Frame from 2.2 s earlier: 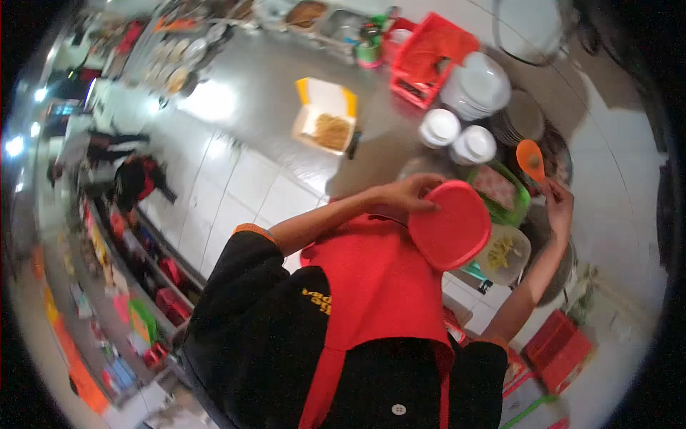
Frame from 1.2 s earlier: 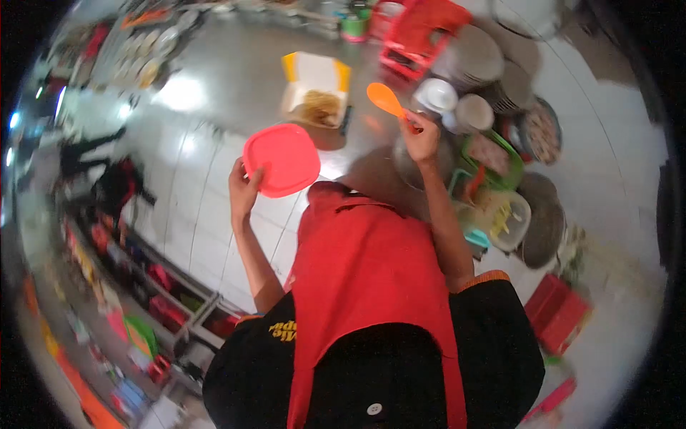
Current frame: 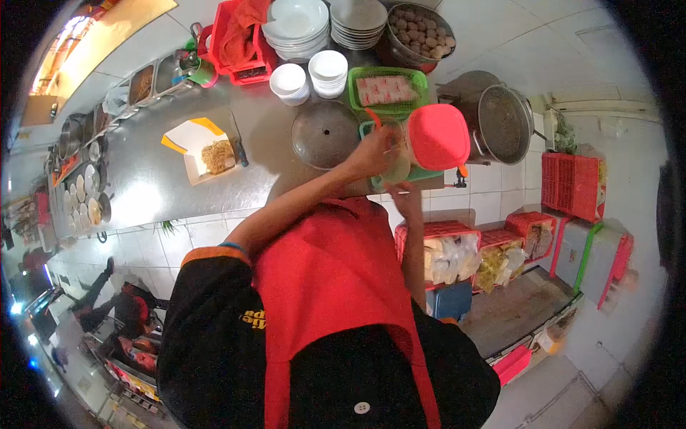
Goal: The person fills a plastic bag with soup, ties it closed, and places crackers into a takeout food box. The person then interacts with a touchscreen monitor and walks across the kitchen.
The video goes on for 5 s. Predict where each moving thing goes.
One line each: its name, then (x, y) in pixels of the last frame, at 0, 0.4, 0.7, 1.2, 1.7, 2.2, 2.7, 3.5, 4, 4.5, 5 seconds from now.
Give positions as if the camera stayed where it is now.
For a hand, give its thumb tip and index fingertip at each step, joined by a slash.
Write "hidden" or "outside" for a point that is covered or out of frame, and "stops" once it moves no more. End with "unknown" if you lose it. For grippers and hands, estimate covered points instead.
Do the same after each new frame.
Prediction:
translucent measuring cup: (394, 168) (392, 164) (395, 179) (490, 184) (496, 127) (492, 128) (494, 125) (504, 174) (429, 184) (407, 182) (389, 170)
red-printed pack of plastic bags: hidden hidden hidden hidden hidden hidden (406, 87) (406, 87) (396, 88) (397, 46) (275, 121)
pale pink pack of plastic bags: (386, 90) (386, 90) (386, 90) (386, 90) (390, 89) (397, 82) (397, 69) (386, 101) stops
left hand: (397, 146)/(397, 132) (318, 159)/(318, 156) (324, 145)/(325, 142) (394, 90)/(394, 80) (385, 103)/(392, 79) (393, 88)/(392, 75) (391, 72)/(384, 65) (389, 90)/(386, 90) (388, 86)/(389, 81) (386, 59)/(381, 52) (281, 119)/(267, 101)
right hand: (387, 185)/(395, 185) (376, 183)/(373, 183) (398, 205)/(400, 208) (495, 203)/(495, 202) (500, 131)/(504, 131) (495, 130)/(499, 133) (496, 132)/(499, 133) (520, 199)/(519, 191) (441, 209)/(441, 204) (424, 207)/(423, 200) (398, 192)/(399, 190)

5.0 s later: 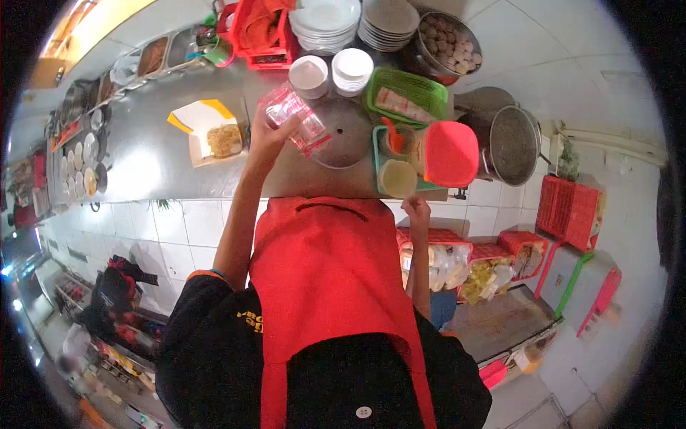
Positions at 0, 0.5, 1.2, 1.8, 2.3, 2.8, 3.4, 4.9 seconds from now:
red-printed pack of plastic bags: (295, 119) (277, 141) (303, 138) (303, 137) (322, 144) (343, 148) (337, 159) (445, 45)
left hand: (300, 116)/(286, 94) (275, 137)/(267, 124) (291, 133)/(291, 118) (295, 139)/(300, 128) (324, 149)/(322, 141) (356, 166)/(348, 129) (344, 168)/(345, 146) (356, 129)/(357, 123)
right hand: (404, 202)/(405, 200) (404, 197)/(406, 200) (338, 184)/(339, 174) (335, 152)/(332, 142) (352, 161)/(353, 145) (367, 169)/(367, 159) (358, 176)/(357, 169) (377, 167)/(375, 159)

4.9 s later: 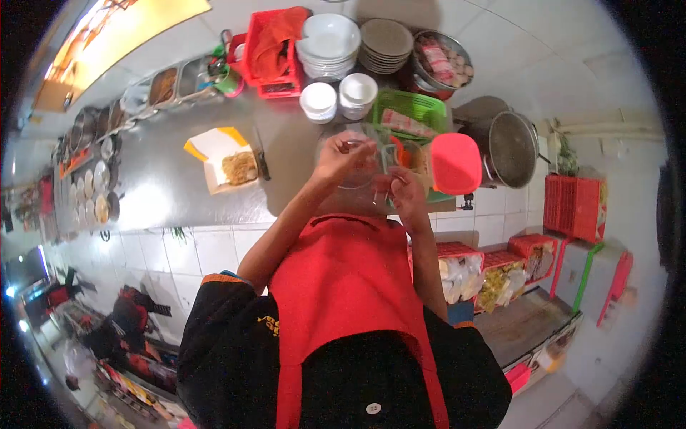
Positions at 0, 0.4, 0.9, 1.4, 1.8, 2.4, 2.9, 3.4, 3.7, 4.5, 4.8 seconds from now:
translucent measuring cup: (421, 184) (421, 184) (421, 184) (421, 184) (421, 184) (421, 184) (409, 194) (388, 185) (390, 179) (386, 165) (380, 160)
small clear plastic soup bag: (372, 166) (327, 162) (350, 184) (365, 186) (366, 189) (353, 192) (357, 184) (359, 184) (360, 184) (361, 178) (358, 175)
left hand: (370, 146)/(371, 142) (298, 144)/(298, 142) (355, 192)/(346, 177) (357, 186)/(353, 179) (365, 191)/(364, 181) (348, 182)/(350, 179) (356, 176)/(355, 176) (361, 175)/(361, 176) (360, 172)/(360, 171) (357, 163)/(359, 163) (353, 158)/(356, 158)
right hand: (392, 180)/(389, 173) (357, 171)/(355, 165) (350, 185)/(355, 175) (370, 191)/(381, 191) (376, 195)/(385, 196) (416, 211)/(427, 205) (426, 212)/(432, 204) (415, 194)/(412, 178) (412, 188)/(408, 172) (401, 173)/(397, 159) (392, 171)/(387, 155)

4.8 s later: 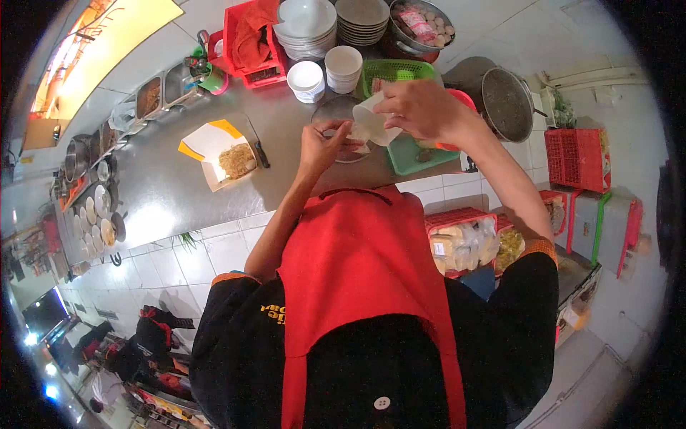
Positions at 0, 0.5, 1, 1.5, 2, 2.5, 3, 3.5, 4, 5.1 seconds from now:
translucent measuring cup: (376, 119) (361, 115) (366, 131) (416, 158) (410, 155) stops
small clear plastic soup bag: (357, 140) (347, 141) (325, 136) (300, 149) (297, 159) (295, 167) (291, 169) (287, 163) (288, 161) (272, 151)
left hand: (349, 123)/(352, 124) (336, 120)/(341, 120) (305, 123)/(310, 124) (287, 138)/(288, 139) (290, 152)/(292, 152) (286, 158)/(283, 154) (275, 159)/(271, 157) (271, 157)/(298, 151) (288, 159)/(291, 158) (274, 156)/(268, 152)
right hand: (390, 126)/(383, 111) (373, 125)/(370, 111) (395, 142)/(397, 130) (424, 178)/(429, 173) (350, 172)/(350, 162) (291, 156)/(293, 154) (283, 167)/(281, 156) (292, 164)/(286, 162) (296, 154)/(288, 149) (276, 146)/(272, 146)

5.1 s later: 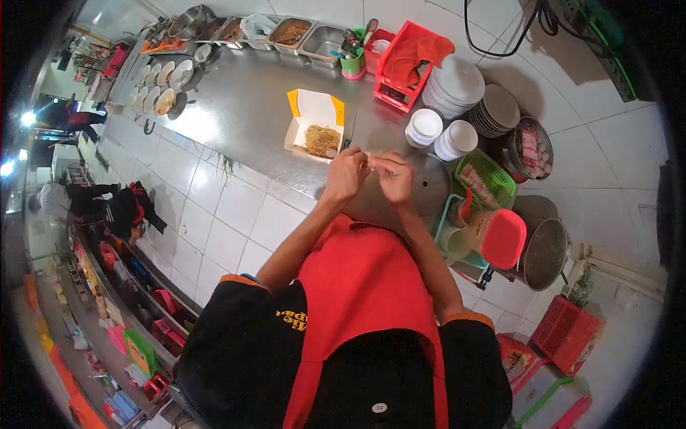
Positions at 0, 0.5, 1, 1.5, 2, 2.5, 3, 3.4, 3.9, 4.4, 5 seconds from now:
small clear plastic soup bag: (370, 161) (369, 161) (374, 159) (371, 179) (368, 183) (367, 184) (375, 181) (379, 177) (374, 176) (377, 169) (369, 158)
left hand: (367, 166)/(364, 159) (365, 166)/(365, 155) (368, 161)/(370, 150) (361, 177)/(361, 173) (358, 184)/(358, 179) (360, 181)/(356, 177) (364, 176)/(365, 172) (367, 172)/(367, 167) (365, 169)/(368, 162) (373, 158)/(375, 149) (348, 62)/(342, 59)
right hand: (377, 161)/(374, 158) (374, 153)/(372, 152) (374, 145)/(376, 141) (365, 176)/(365, 171) (360, 179)/(364, 176) (364, 178)/(366, 178) (368, 176)/(367, 174) (368, 173)/(372, 169) (372, 171)/(374, 169) (375, 167)/(378, 166) (378, 37)/(383, 38)

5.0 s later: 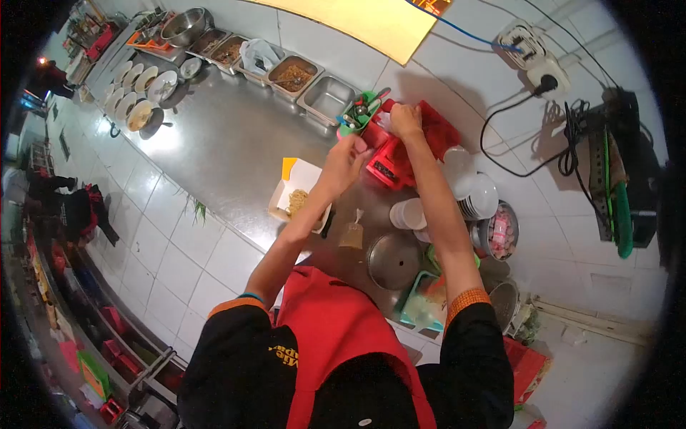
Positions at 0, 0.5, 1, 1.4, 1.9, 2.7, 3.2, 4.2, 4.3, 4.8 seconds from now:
thin translucent plastic sheet: hidden (382, 119) (395, 125) (414, 172) (444, 278) (358, 245) (286, 210) (291, 204) (292, 207) (305, 208)
left hand: (367, 154)/(361, 149) (372, 122)/(369, 117) (396, 121)/(389, 101) (392, 163)/(394, 157) (393, 117)/(391, 114) (371, 167)/(373, 159) (286, 204)/(286, 194) (258, 177)/(258, 170) (271, 186)/(272, 177) (285, 206)/(290, 196)
right hand: (390, 115)/(395, 116) (385, 114)/(391, 115) (409, 114)/(410, 113) (450, 178)/(452, 174) (464, 282)/(466, 270) (362, 244)/(373, 230) (297, 226)/(303, 215) (312, 217)/(316, 204) (312, 218)/(315, 205) (360, 215)/(366, 213)

